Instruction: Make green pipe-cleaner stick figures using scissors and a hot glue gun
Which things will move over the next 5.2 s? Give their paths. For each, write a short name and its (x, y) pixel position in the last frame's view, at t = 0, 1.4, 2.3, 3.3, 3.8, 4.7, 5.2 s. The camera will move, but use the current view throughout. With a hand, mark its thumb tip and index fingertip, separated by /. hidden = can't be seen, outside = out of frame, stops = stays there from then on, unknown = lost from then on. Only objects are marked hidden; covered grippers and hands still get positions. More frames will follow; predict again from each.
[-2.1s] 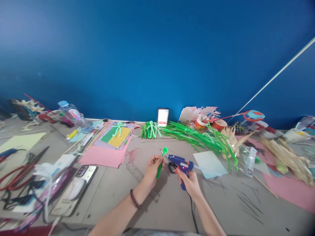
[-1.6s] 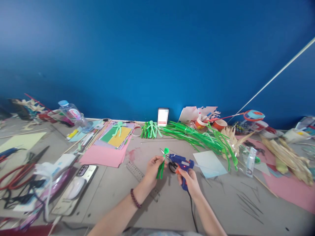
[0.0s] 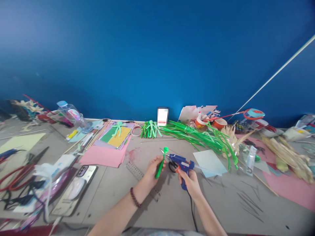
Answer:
blue hot glue gun: (183, 165) (210, 165) (213, 168) stops
thin dark wire piece: hidden hidden hidden (180, 188) (180, 201) (179, 204) (176, 180)
left hand: (164, 157)/(163, 161) (162, 156)/(161, 157) stops
right hand: (179, 167)/(176, 173) (211, 165)/(214, 178) (190, 175)/(186, 168) (183, 224)/(184, 197) (189, 226)/(184, 213) (191, 226)/(185, 215) (198, 225)/(191, 225)

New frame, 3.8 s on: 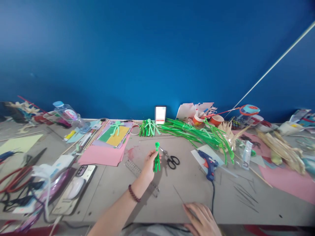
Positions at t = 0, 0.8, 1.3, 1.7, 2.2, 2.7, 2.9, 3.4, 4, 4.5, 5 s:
thin dark wire piece: (179, 196) (178, 199) (175, 176) (172, 159) (167, 152) (166, 153) (166, 153) hidden hidden (168, 153) hidden
right hand: (188, 220)/(183, 208) (190, 220)/(184, 210) (196, 218)/(189, 218) (177, 161)/(175, 163) (168, 153)/(168, 155) (169, 153)/(168, 156) (170, 153)/(169, 156) (170, 152)/(168, 152) (171, 150)/(171, 153) (170, 152)/(172, 156) (172, 149)/(171, 155)

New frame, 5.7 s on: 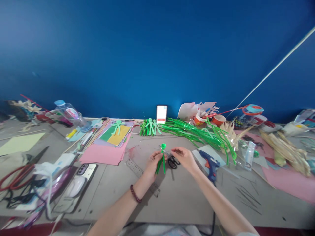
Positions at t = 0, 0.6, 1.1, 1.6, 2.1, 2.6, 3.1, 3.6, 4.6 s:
right hand: (172, 152)/(172, 152) (172, 153)/(171, 155) (179, 145)/(175, 147) (173, 152)/(171, 152) (172, 153)/(171, 156) (171, 154)/(171, 157) (171, 154)/(170, 157) (172, 153)/(171, 155) (174, 149)/(171, 151)

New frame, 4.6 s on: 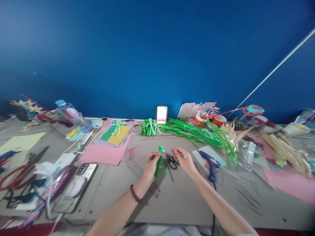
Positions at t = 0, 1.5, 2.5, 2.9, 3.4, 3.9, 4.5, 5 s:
green pipe-cleaner stick figure: (160, 161) (163, 161) (164, 160) (163, 155) (165, 156) (165, 156) (167, 157) (168, 158)
left hand: (162, 154)/(160, 157) (163, 154)/(163, 156) (164, 154)/(164, 155) (165, 156)/(164, 155) (165, 158)/(164, 156) (163, 157)/(165, 156) (165, 159)/(167, 158) (167, 159)/(168, 158)
right hand: (175, 150)/(172, 152) (171, 154)/(171, 156) (172, 153)/(171, 153) (173, 153)/(171, 150) (172, 153)/(171, 151) (171, 153)/(170, 151) (171, 159)/(169, 155) (172, 159)/(169, 156)

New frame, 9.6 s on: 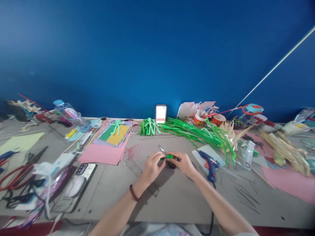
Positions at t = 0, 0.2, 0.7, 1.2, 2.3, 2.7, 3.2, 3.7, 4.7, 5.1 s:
green pipe-cleaner stick figure: (166, 157) (166, 157) (166, 156) (167, 156) (161, 153) (158, 157) (159, 157) (160, 158) (160, 157) (161, 161)
blue hot glue gun: (211, 164) (211, 164) (211, 164) (211, 164) (211, 164) (211, 164) (210, 163) (214, 164) (187, 154) (189, 160)
left hand: (164, 160)/(166, 159) (164, 160)/(166, 159) (164, 159)/(166, 157) (164, 159)/(166, 159) (163, 154)/(163, 155) (160, 150)/(160, 151) (160, 151)/(159, 151) (161, 152)/(161, 153) (161, 152)/(160, 153) (162, 155)/(165, 153)
right hand: (168, 159)/(166, 155) (168, 159)/(166, 155) (169, 158)/(166, 152) (169, 158)/(166, 153) (172, 154)/(168, 148) (199, 165)/(203, 171) (207, 172)/(215, 184) (212, 173)/(214, 176) (190, 157)/(186, 164) (191, 157)/(189, 167)

